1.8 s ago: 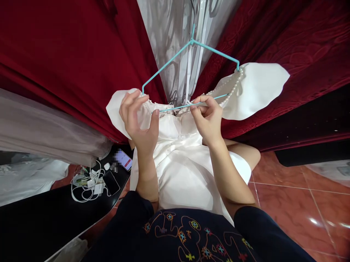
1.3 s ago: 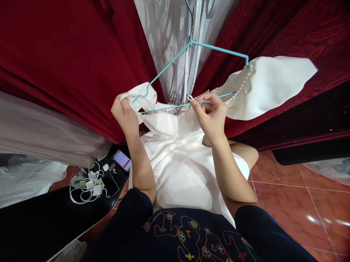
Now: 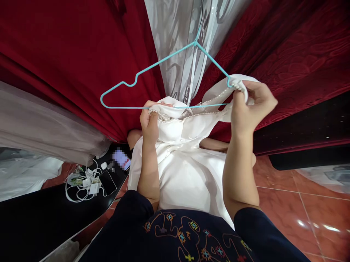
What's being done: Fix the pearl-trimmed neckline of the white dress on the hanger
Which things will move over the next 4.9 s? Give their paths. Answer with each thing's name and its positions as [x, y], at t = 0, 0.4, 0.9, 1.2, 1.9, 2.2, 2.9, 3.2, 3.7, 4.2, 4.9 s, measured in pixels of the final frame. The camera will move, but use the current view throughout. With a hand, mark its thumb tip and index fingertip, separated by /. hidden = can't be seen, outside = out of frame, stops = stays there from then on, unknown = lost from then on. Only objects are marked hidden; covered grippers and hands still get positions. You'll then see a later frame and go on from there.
turquoise clothes hanger: [195, 44] [197, 43] [193, 43] [200, 45] [203, 45] [201, 44] [199, 45] [198, 45] [195, 45] [195, 44] [198, 46]
left hand: [156, 106]/[162, 108] [157, 106]/[162, 108] [161, 105]/[166, 109] [166, 108]/[172, 110] [116, 99]/[113, 98] [148, 88]/[145, 83] [164, 100]/[169, 108] [159, 99]/[163, 111] [153, 97]/[159, 111] [154, 98]/[159, 112] [160, 101]/[167, 110]
right hand: [237, 89]/[236, 85] [273, 90]/[270, 91] [223, 111]/[231, 99] [209, 108]/[205, 110] [209, 106]/[211, 110] [206, 107]/[207, 111] [205, 111]/[203, 108] [227, 117]/[235, 113] [278, 77]/[290, 71] [263, 75]/[267, 69] [186, 111]/[190, 111]

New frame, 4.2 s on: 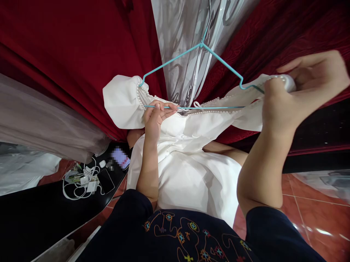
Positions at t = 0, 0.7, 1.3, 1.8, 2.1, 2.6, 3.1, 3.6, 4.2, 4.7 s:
turquoise clothes hanger: [202, 45] [204, 47] [207, 46] [207, 46] [207, 46] [206, 45] [205, 45] [206, 45] [211, 46] [210, 46]
left hand: [158, 97]/[161, 112] [163, 101]/[169, 110] [164, 101]/[147, 89] [113, 93]/[116, 87] [165, 116]/[165, 108] [164, 108]/[169, 109] [162, 108]/[163, 110] [165, 105]/[165, 108] [131, 106]/[125, 108] [143, 81]/[136, 87]
right hand: [266, 79]/[271, 73] [189, 112]/[192, 112] [196, 111]/[198, 115] [199, 109]/[201, 113] [195, 108]/[197, 113] [222, 100]/[249, 84] unknown

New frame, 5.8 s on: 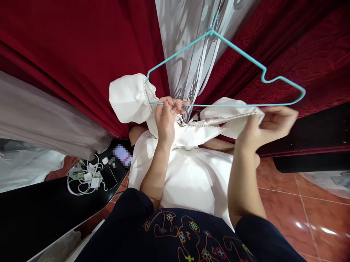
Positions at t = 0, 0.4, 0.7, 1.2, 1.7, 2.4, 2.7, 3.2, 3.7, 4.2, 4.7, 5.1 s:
left hand: [168, 98]/[172, 106] [166, 99]/[171, 105] [164, 97]/[170, 104] [165, 97]/[170, 104] [183, 103]/[186, 107] [134, 83]/[139, 79] [124, 95]/[124, 92] [171, 103]/[176, 106] [169, 103]/[175, 107] [166, 105]/[172, 107] [169, 104]/[174, 106] [162, 107]/[161, 103]

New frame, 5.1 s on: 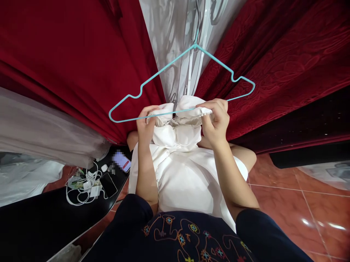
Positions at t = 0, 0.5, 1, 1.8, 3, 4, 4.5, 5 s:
left hand: [157, 112]/[156, 108] [113, 99]/[108, 98] [173, 102]/[173, 108] [162, 104]/[168, 111] [165, 106]/[175, 108] [122, 104]/[121, 100] [171, 114]/[177, 111] [159, 108]/[166, 111]
right hand: [201, 111]/[197, 110] [204, 107]/[201, 108] [200, 111]/[196, 108] [258, 99]/[267, 103] [191, 110]/[192, 109] [195, 107]/[197, 113] [194, 107]/[194, 109] [243, 76]/[235, 74]

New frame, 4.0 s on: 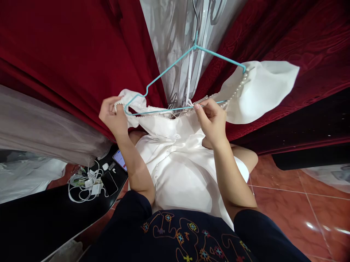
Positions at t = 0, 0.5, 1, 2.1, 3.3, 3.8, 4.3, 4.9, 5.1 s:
left hand: [123, 104]/[122, 99] [170, 113]/[177, 111] [159, 108]/[166, 110] [149, 116]/[149, 113] [128, 91]/[128, 88] [146, 72]/[141, 76] [146, 87]/[149, 93] [132, 90]/[139, 91] [165, 101]/[173, 107]
right hand: [195, 107]/[197, 112] [194, 107]/[194, 109] [244, 76]/[236, 74] [204, 114]/[204, 107] [206, 110]/[202, 110] [207, 109]/[203, 110] [207, 109]/[204, 109] [206, 109]/[203, 108] [205, 111]/[202, 109]

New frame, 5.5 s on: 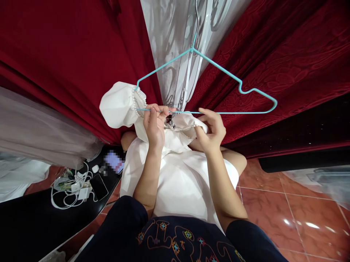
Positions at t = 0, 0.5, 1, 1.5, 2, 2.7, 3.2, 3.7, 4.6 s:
turquoise clothes hanger: [192, 50] [185, 47] [187, 48] [189, 49] stops
left hand: [154, 106]/[158, 113] [143, 103]/[147, 112] [145, 102]/[149, 110] [149, 103]/[154, 110] [147, 102]/[129, 88] [136, 113]/[135, 112] [154, 110]/[161, 113] [153, 112]/[157, 115] [159, 111]/[164, 114]
right hand: [196, 124]/[199, 112] [262, 96]/[287, 90] [244, 95]/[262, 84] [187, 120]/[187, 105] [187, 114]/[183, 110] [189, 114]/[185, 113] [209, 106]/[229, 91] [238, 89]/[230, 94] [203, 116]/[196, 109]

